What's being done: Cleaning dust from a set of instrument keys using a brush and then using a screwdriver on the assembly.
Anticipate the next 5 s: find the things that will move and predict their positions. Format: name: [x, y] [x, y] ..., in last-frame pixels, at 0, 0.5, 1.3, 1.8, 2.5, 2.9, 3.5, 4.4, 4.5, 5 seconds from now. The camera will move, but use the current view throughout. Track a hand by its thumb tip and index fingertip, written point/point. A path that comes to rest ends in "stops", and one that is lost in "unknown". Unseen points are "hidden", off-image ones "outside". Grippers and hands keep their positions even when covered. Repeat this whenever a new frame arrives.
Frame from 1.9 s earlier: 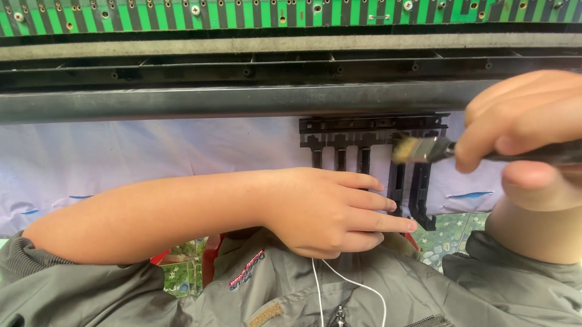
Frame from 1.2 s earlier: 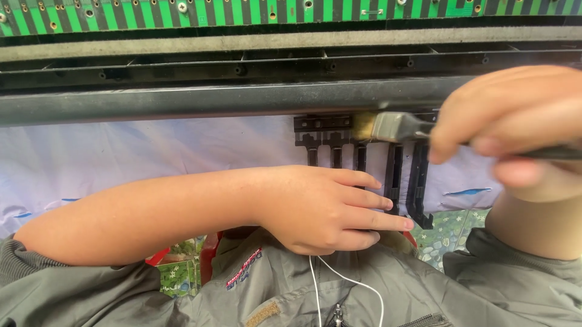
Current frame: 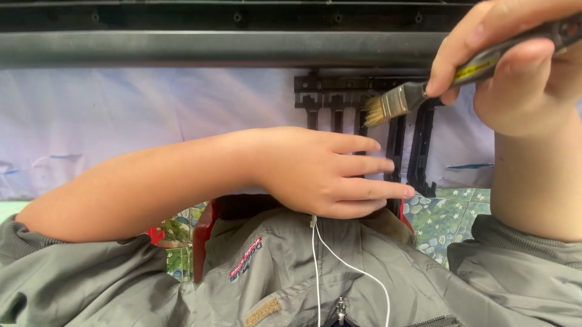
paintbrush with grey and black handle: [468, 73] [439, 69] [462, 61] [467, 59] [458, 65] [454, 67] [449, 68] [452, 63] [454, 63] [448, 95]
left hand: [362, 207]/[372, 197] [241, 225]/[250, 215] [198, 185]/[206, 170] [196, 181]/[216, 173] [209, 176]/[225, 191] [213, 176]/[227, 202] [212, 188]/[234, 193] [211, 186]/[207, 181] [212, 186]/[204, 176] [196, 228]/[201, 225]
right hand: [540, 47]/[481, 34] [513, 14]/[436, 59] [565, 12]/[494, 3] [568, 12]/[492, 7] [553, 19]/[488, 8] [548, 21]/[492, 8] [536, 9]/[494, 2] [553, 14]/outside [561, 12]/outside [477, 128]/[441, 85]

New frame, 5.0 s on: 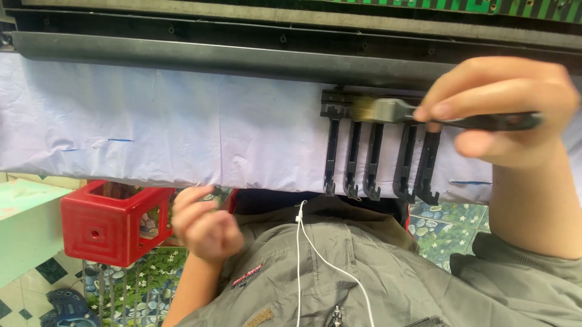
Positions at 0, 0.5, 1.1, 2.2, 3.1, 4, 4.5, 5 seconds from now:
paintbrush with grey and black handle: [446, 116] [506, 136] [492, 105] [488, 116] [509, 115] [526, 120] [480, 131] [512, 121]
left hand: [220, 215]/[225, 213] [326, 116]/[305, 129] [362, 153]/[370, 91] [368, 144]/[339, 105] [370, 134]/[337, 105] [372, 129]/[345, 105] stops
right hand: [467, 144]/[441, 108] [538, 170]/[478, 130] [531, 118]/[471, 122] [491, 152]/[471, 119] [559, 128]/[504, 118] outside/[485, 141] [475, 126]/[474, 146] [538, 122]/[478, 139]

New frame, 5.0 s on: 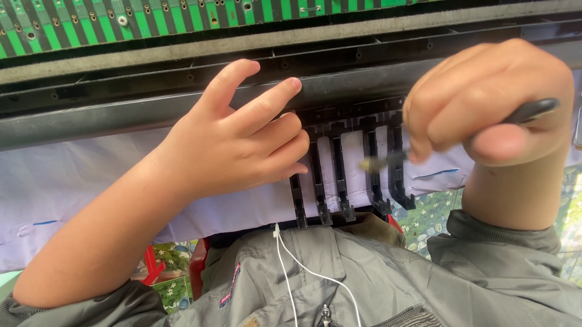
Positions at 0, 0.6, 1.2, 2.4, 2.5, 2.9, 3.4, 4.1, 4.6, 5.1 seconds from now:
paintbrush with grey and black handle: [450, 139] [424, 141] [408, 162] [408, 183] [402, 197] [399, 207] [393, 204] [396, 191] [410, 168] [395, 194]
right hand: [475, 147]/[422, 156] [468, 151]/[407, 158] [466, 199]/[402, 192] [412, 263]/[363, 200] [408, 273]/[363, 212] [404, 276]/[367, 220] [391, 269]/[367, 209] [412, 264]/[371, 203] [427, 246]/[373, 184] [402, 263]/[363, 197]

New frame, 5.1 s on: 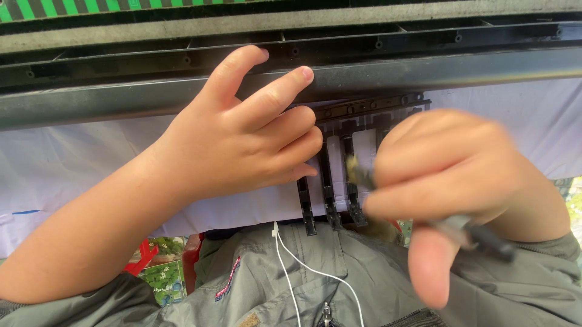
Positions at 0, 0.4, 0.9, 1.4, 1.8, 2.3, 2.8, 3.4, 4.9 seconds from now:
paintbrush with grey and black handle: [420, 207] [466, 134] [430, 115] [442, 93] [455, 95] [447, 70] [440, 61] [438, 61] [417, 199]
left hand: [324, 151]/[289, 132] [320, 171]/[311, 131] [333, 164]/[298, 119] [287, 138]/[280, 138] [294, 150]/[291, 174] [273, 122]/[338, 113] [299, 155]/[328, 136] [296, 155]/[325, 134] [306, 157]/[288, 175]
right hand: [428, 288]/[380, 206] outside/[480, 137] outside/[459, 104] outside/[480, 69] outside/[516, 58] outside/[521, 9] outside outside [427, 245]/[379, 198]

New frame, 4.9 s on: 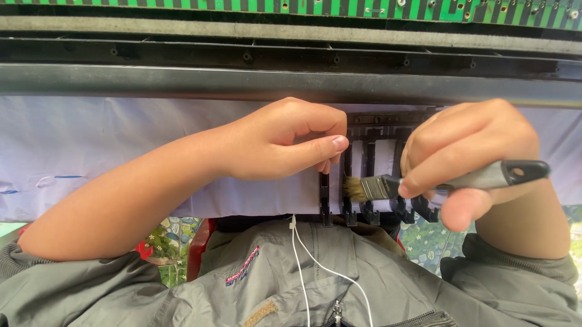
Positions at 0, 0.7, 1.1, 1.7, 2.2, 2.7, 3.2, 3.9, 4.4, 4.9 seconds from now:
paintbrush with grey and black handle: [441, 182] [452, 181] [448, 180] [446, 168] [442, 132] [430, 115] [440, 129] [434, 159] [434, 182] [432, 171]
set of black plastic instrument keys: [375, 162] [375, 162] [378, 168] [374, 166] [374, 167] [366, 158] [364, 147] [365, 154] stops
left hand: [345, 144]/[323, 162] [352, 161]/[321, 165] [339, 136]/[332, 160] [335, 139]/[328, 163] [345, 165]/[327, 181] [330, 139]/[331, 164] [341, 131]/[332, 153] [350, 141]/[335, 157] [351, 143]/[331, 159] [347, 139]/[331, 158]
right hand: [451, 215]/[405, 185] [472, 236]/[418, 197] [490, 233]/[417, 203] [469, 161]/[433, 183] [466, 154]/[399, 142] [447, 126]/[389, 115] [512, 121]/[447, 106] [475, 177]/[403, 186] [452, 237]/[396, 194] [432, 242]/[393, 196]

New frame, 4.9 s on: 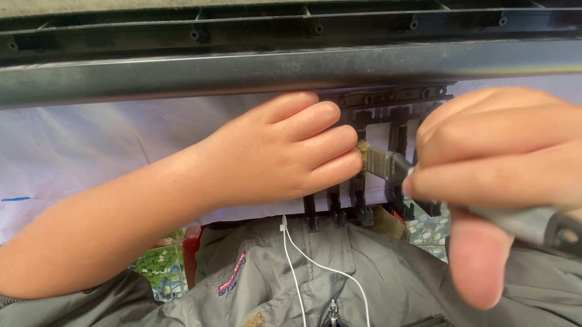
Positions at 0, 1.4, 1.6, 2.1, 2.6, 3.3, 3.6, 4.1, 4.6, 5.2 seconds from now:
paintbrush with grey and black handle: [459, 197] [462, 217] [456, 217] [478, 184] [471, 181] [509, 192] [497, 190] [504, 195] [576, 213] [575, 203]
left hand: [342, 137]/[324, 161] [339, 136]/[330, 154] [337, 136]/[329, 154] [335, 136]/[332, 153] stops
right hand: [463, 313]/[404, 221] [494, 307]/[399, 227] [479, 317]/[392, 226] [495, 258]/[420, 192] [485, 254]/[433, 199] [505, 294]/[453, 201] [499, 272]/[423, 187] [551, 284]/[443, 189] outside/[477, 228] unknown

